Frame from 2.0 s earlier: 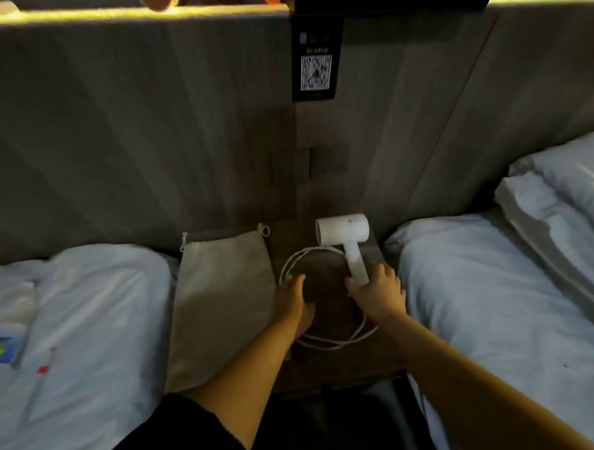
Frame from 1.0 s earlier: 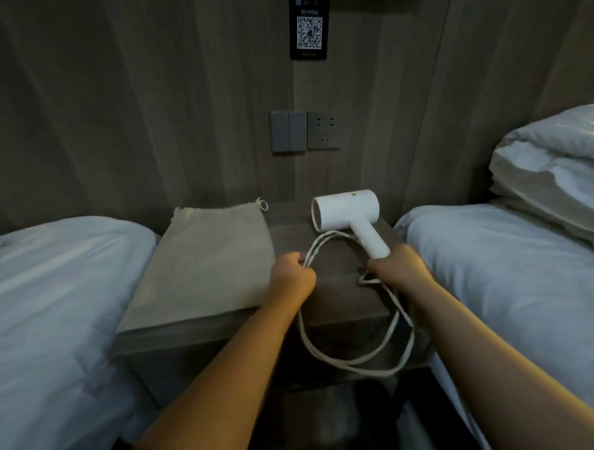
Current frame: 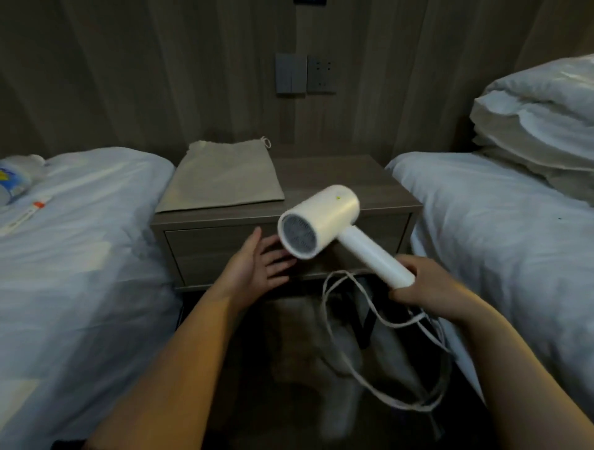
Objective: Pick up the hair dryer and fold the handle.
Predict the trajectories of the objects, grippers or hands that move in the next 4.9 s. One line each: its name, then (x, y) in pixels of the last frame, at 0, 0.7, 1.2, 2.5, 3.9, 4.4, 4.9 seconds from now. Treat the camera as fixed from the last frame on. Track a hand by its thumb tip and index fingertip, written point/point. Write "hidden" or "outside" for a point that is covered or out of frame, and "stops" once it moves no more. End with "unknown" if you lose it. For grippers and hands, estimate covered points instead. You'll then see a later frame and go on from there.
white hair dryer with cord: (336, 226) (270, 268) (269, 260) (283, 348) (310, 331) (339, 301) (300, 267)
left hand: (263, 231)/(288, 239) (265, 244)/(243, 220) (258, 238)/(235, 229) (314, 250)/(315, 256) (334, 308)/(332, 282) (302, 280)/(323, 310) (301, 265)/(278, 259)
right hand: (387, 296)/(380, 273) (390, 286)/(371, 257) (397, 253)/(388, 257) (393, 235)/(387, 250) (338, 237)/(342, 268) (397, 207)/(390, 229) (405, 220)/(392, 236)

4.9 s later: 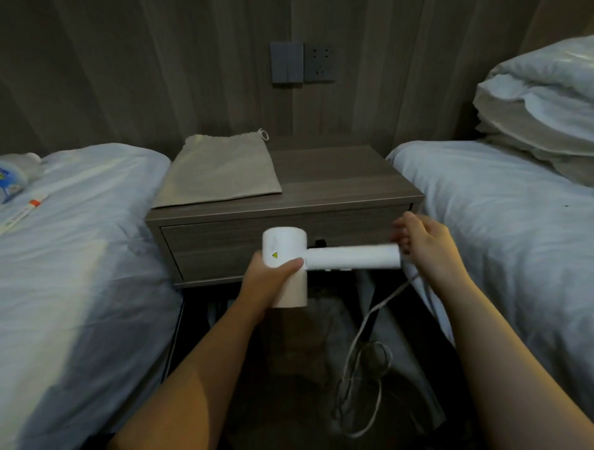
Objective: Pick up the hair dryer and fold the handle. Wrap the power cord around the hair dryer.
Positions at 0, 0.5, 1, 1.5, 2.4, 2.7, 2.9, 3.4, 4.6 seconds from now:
white hair dryer with cord: (299, 261) (307, 258) (306, 253) (302, 257) (344, 285) (344, 298) (329, 285) (329, 254) (329, 260)
left hand: (299, 259)/(276, 254) (308, 251)/(284, 229) (302, 242)/(294, 231) (290, 226)/(282, 220) (326, 305)/(323, 243) (324, 322)/(333, 272) (308, 309)/(316, 268) (304, 268)/(313, 262) (326, 293)/(317, 251)
right hand: (405, 211)/(391, 228) (339, 266)/(357, 285) (342, 262)/(353, 286) (341, 249)/(352, 275) (349, 262)/(363, 264) (345, 272)/(353, 271) (378, 229)/(375, 250) (390, 233)/(373, 237) (335, 274)/(340, 270)

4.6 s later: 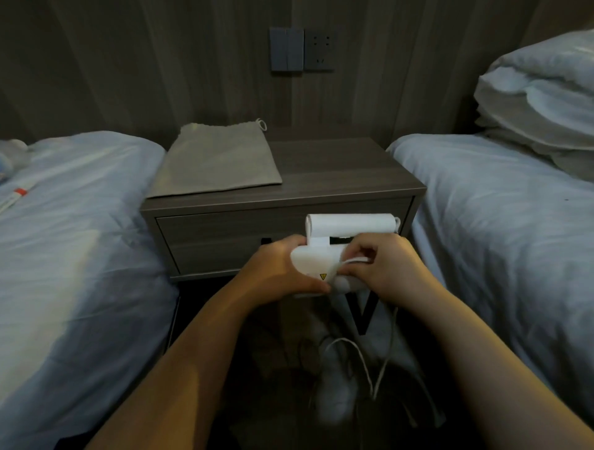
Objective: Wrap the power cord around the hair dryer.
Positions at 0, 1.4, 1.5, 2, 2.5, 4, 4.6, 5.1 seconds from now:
white hair dryer with cord: (332, 252) (345, 290) (347, 273) (326, 213) (332, 221) (334, 239) (323, 227) (317, 222)
left hand: (329, 286)/(320, 243) (321, 298)/(331, 270) (322, 286)/(331, 262) (314, 225)/(308, 218) (328, 240)/(310, 219) (342, 250)/(295, 203) (322, 236)/(278, 197) (326, 250)/(293, 177)
right hand: (338, 266)/(344, 262) (377, 247)/(363, 242) (376, 246)/(352, 236) (352, 252)/(344, 262) (356, 235)/(339, 248) (353, 234)/(352, 257) (346, 245)/(353, 265) (356, 286)/(347, 293)

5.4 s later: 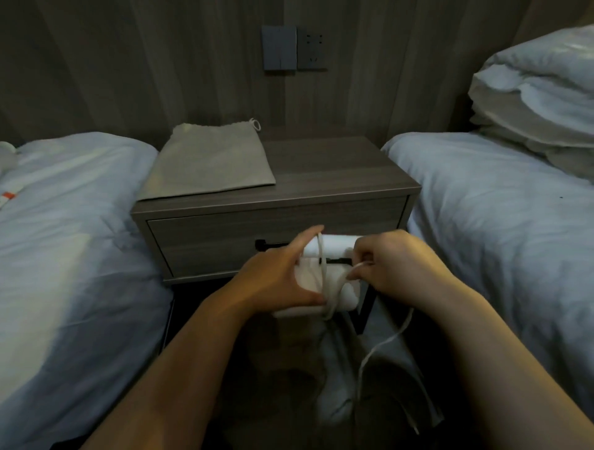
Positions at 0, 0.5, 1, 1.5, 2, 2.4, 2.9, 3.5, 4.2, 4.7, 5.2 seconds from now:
white hair dryer with cord: (329, 274) (335, 294) (327, 303) (338, 298) (325, 238) (326, 235) (328, 241) (318, 249) (334, 232) (315, 215) (309, 214)
left hand: (325, 298)/(322, 220) (329, 317)/(336, 236) (317, 317)/(332, 240) (326, 306)/(338, 238) (315, 248)/(298, 206) (321, 246)/(286, 196) (295, 220)/(297, 203) (285, 227)/(288, 221) (348, 286)/(303, 199) (322, 265)/(287, 183) (308, 257)/(286, 184)
right hand: (342, 269)/(357, 268) (362, 256)/(351, 249) (387, 242)/(375, 242) (348, 253)/(362, 255) (349, 264)/(344, 245) (340, 234)/(320, 237) (348, 238)/(332, 239) (328, 258)/(318, 242) (337, 244)/(332, 235) (347, 236)/(342, 260) (335, 271)/(338, 286)

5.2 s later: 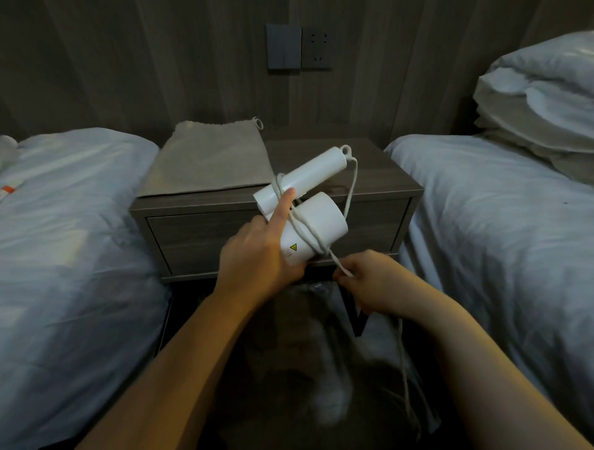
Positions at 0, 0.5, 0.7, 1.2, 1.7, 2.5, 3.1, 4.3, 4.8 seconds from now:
white hair dryer with cord: (309, 214) (315, 223) (318, 234) (324, 261) (341, 281) (342, 289) (338, 252) (319, 229) (315, 225)
left hand: (308, 258)/(287, 184) (304, 265)/(302, 191) (310, 275)/(312, 199) (307, 294)/(323, 221) (320, 306)/(348, 239) (318, 317)/(347, 256) (328, 288)/(326, 219) (324, 265)/(294, 200) (303, 225)/(289, 196)
right hand: (334, 273)/(338, 289) (359, 285)/(368, 291) (344, 255)/(328, 241) (363, 261)/(339, 248) (363, 244)/(366, 242) (386, 239)/(384, 238) (361, 254)/(364, 254) (342, 244)/(340, 246) (340, 234)/(326, 247)

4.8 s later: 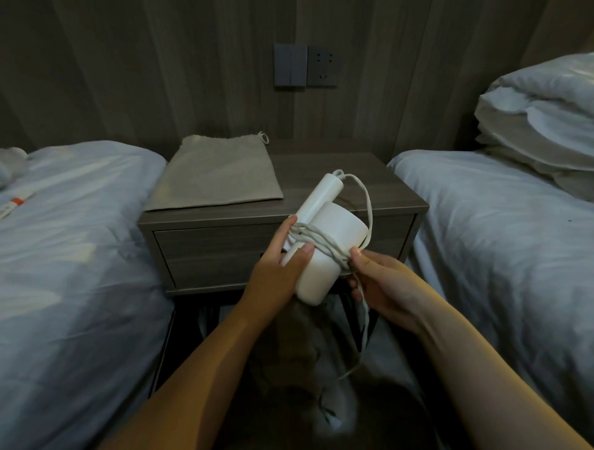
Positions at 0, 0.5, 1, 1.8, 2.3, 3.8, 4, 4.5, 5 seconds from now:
white hair dryer with cord: (323, 241) (321, 244) (317, 230) (309, 228) (322, 255) (359, 307) (358, 315) (351, 285) (332, 253)
left hand: (311, 242)/(296, 212) (327, 279)/(298, 213) (330, 277)/(293, 201) (308, 270)/(289, 206) (314, 290)/(316, 224) (339, 334)/(366, 271) (340, 344)/(367, 277) (344, 322)/(342, 249) (333, 269)/(308, 224)
right hand: (348, 251)/(334, 264) (337, 261)/(334, 273) (359, 266)/(360, 288) (354, 298)/(359, 313) (360, 261)/(358, 264) (391, 255)/(400, 256) (414, 265)/(405, 256) (380, 260)/(380, 261) (366, 252)/(349, 255)

